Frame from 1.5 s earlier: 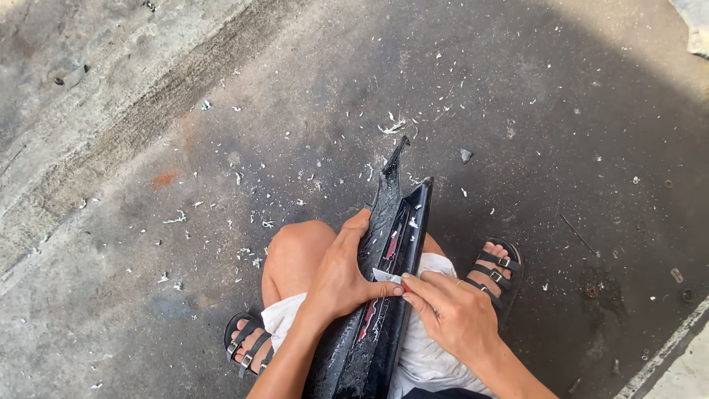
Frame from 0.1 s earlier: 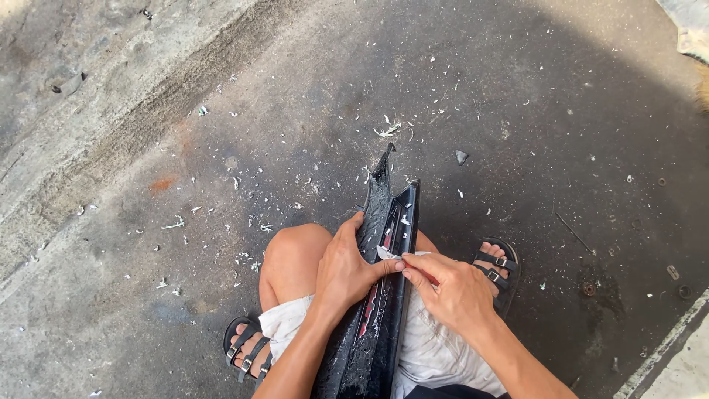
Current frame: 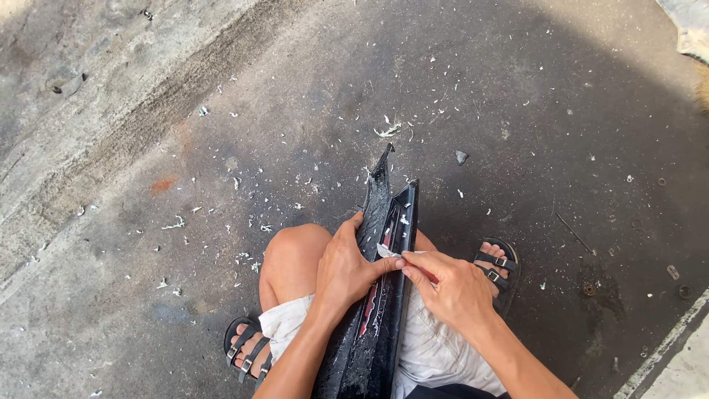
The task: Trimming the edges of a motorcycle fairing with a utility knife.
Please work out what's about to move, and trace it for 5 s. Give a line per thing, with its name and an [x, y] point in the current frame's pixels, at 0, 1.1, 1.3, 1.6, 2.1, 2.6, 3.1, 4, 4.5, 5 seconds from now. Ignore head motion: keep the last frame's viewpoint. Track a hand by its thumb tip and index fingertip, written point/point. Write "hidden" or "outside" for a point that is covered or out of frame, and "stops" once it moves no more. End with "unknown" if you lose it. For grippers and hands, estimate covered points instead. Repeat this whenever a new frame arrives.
black motorcycle fairing panel: [371, 294] [380, 287] [368, 285] [361, 297] [366, 297] [368, 297] [371, 294] [363, 302] stops
red utility knife: [410, 263] [446, 244] [438, 261] [429, 301] [401, 351] [397, 338] [393, 317] [390, 314] [392, 323] [387, 310]
left hand: [401, 264]/[354, 219] [401, 320]/[359, 249] [409, 351]/[398, 280] [336, 255]/[323, 220] [370, 380]/[336, 294] [374, 359]/[344, 287] [377, 345]/[342, 293] [377, 336]/[335, 293] [375, 339]/[331, 292] [373, 335]/[328, 291]
right hand: [409, 269]/[407, 258] [445, 257]/[446, 237] [439, 272]/[441, 251] [424, 316]/[429, 289] [396, 369]/[389, 351] [396, 352]/[382, 341] [392, 329]/[379, 323] [389, 325]/[381, 317] [394, 333]/[380, 327] [384, 326]/[376, 318]

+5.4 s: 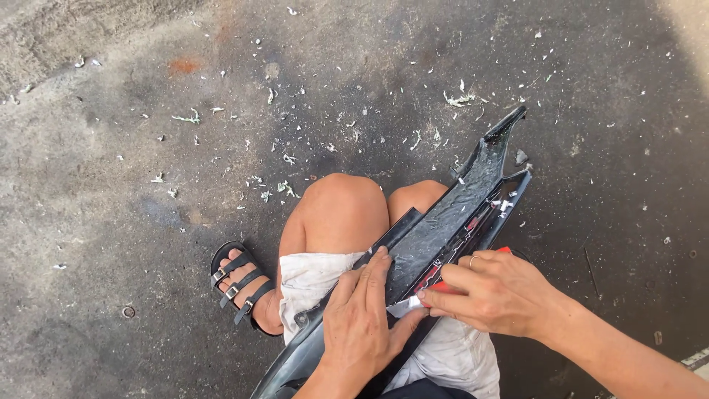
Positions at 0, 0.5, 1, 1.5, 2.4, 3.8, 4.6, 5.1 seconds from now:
black motorcycle fairing panel: [408, 275] [408, 275] [401, 279] [402, 279] [402, 282] [407, 283] [400, 291] [404, 286]
red utility knife: [443, 289] [445, 294] [445, 292] [452, 306] [453, 303] [483, 318] [461, 311] [459, 303]
left hand: [424, 311]/[385, 257] [428, 316]/[386, 259] [430, 314]/[384, 259] [434, 314]/[382, 261] [436, 316]/[385, 260] [427, 345]/[385, 263] [434, 335]/[388, 260] [430, 327]/[387, 261]
right hand: [436, 307]/[427, 292] [441, 311]/[431, 299] [441, 311]/[434, 297] [445, 316]/[438, 301] [446, 316]/[440, 303] [483, 341]/[474, 297] [466, 325]/[432, 308] [466, 309]/[429, 304]

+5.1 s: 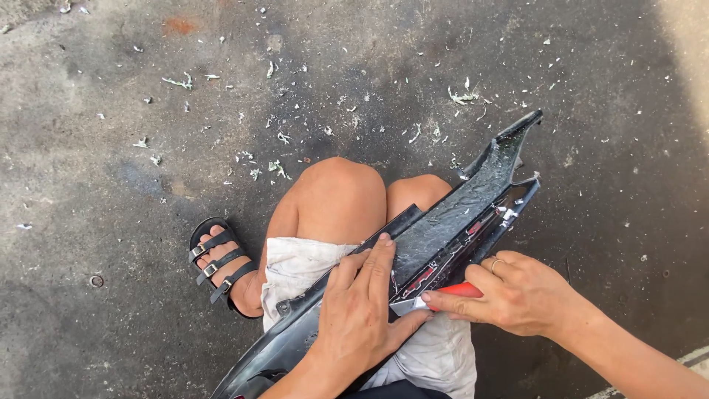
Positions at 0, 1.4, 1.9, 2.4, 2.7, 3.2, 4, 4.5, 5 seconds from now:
red utility knife: [453, 292] [455, 298] [450, 308] [447, 282] [447, 280] [446, 276] [459, 290] [456, 299] [444, 284]
left hand: [423, 313]/[389, 243] [435, 306]/[387, 246] [425, 320]/[393, 246] [433, 302]/[390, 243] [431, 304]/[388, 245] [432, 299]/[389, 243] [433, 298]/[379, 247] [423, 320]/[388, 249] [423, 314]/[384, 247]
right hand: [458, 299]/[423, 290] [453, 311]/[434, 285] [450, 326]/[424, 301] [450, 298]/[425, 281] [449, 295]/[422, 280] [448, 290]/[422, 279] [458, 305]/[445, 277] [457, 317]/[430, 296] [455, 286]/[416, 284]

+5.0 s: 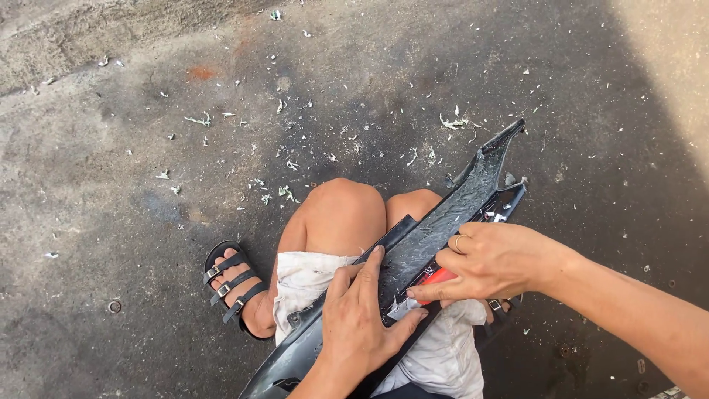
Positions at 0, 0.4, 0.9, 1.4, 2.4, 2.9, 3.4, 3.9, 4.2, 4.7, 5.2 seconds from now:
black motorcycle fairing panel: [397, 279] [402, 286] [387, 264] [382, 271] [405, 302] [405, 302] [407, 288] [394, 284] [387, 288] [383, 291] [382, 293]
red utility knife: [434, 283] [425, 251] [421, 297] [493, 296] [444, 342] [458, 346] [426, 370] [446, 313] [428, 302] [421, 297] [420, 296]
left hand: [418, 313]/[377, 252] [413, 307]/[373, 249] [351, 295]/[343, 292] [369, 315]/[386, 318] [460, 331]/[467, 286] [394, 262]/[393, 224] [409, 379]/[403, 265] [408, 336]/[363, 266] [401, 337]/[359, 278] [398, 327]/[355, 275] [403, 321]/[355, 274]
right hand: [445, 285]/[409, 285] [435, 267]/[401, 256] [420, 305]/[400, 296] [482, 315]/[496, 270] [450, 349]/[433, 322] [463, 363]/[456, 328] [413, 382]/[413, 361] [450, 326]/[424, 312] [420, 318]/[411, 309] [415, 317]/[403, 308] [413, 313]/[406, 302]

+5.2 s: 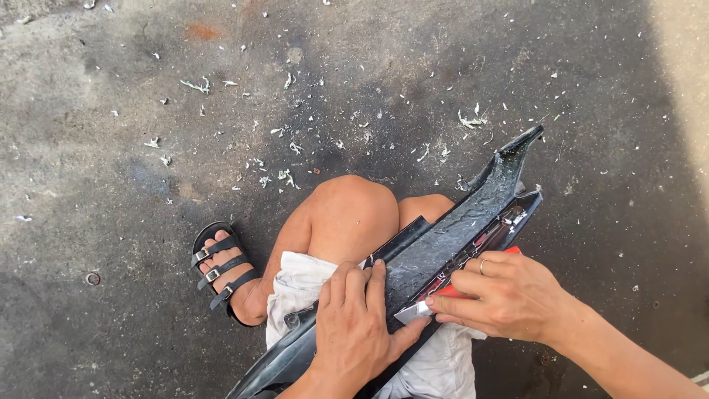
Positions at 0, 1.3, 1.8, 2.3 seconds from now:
red utility knife: [449, 294] [452, 300] [445, 287] [468, 300]
left hand: [426, 318]/[380, 264] [437, 321]/[378, 269] [433, 311]/[379, 267] [440, 361]/[396, 272]
right hand: [440, 311]/[433, 299] [445, 316]/[439, 304] [438, 307]/[438, 293] [465, 311]/[466, 292]

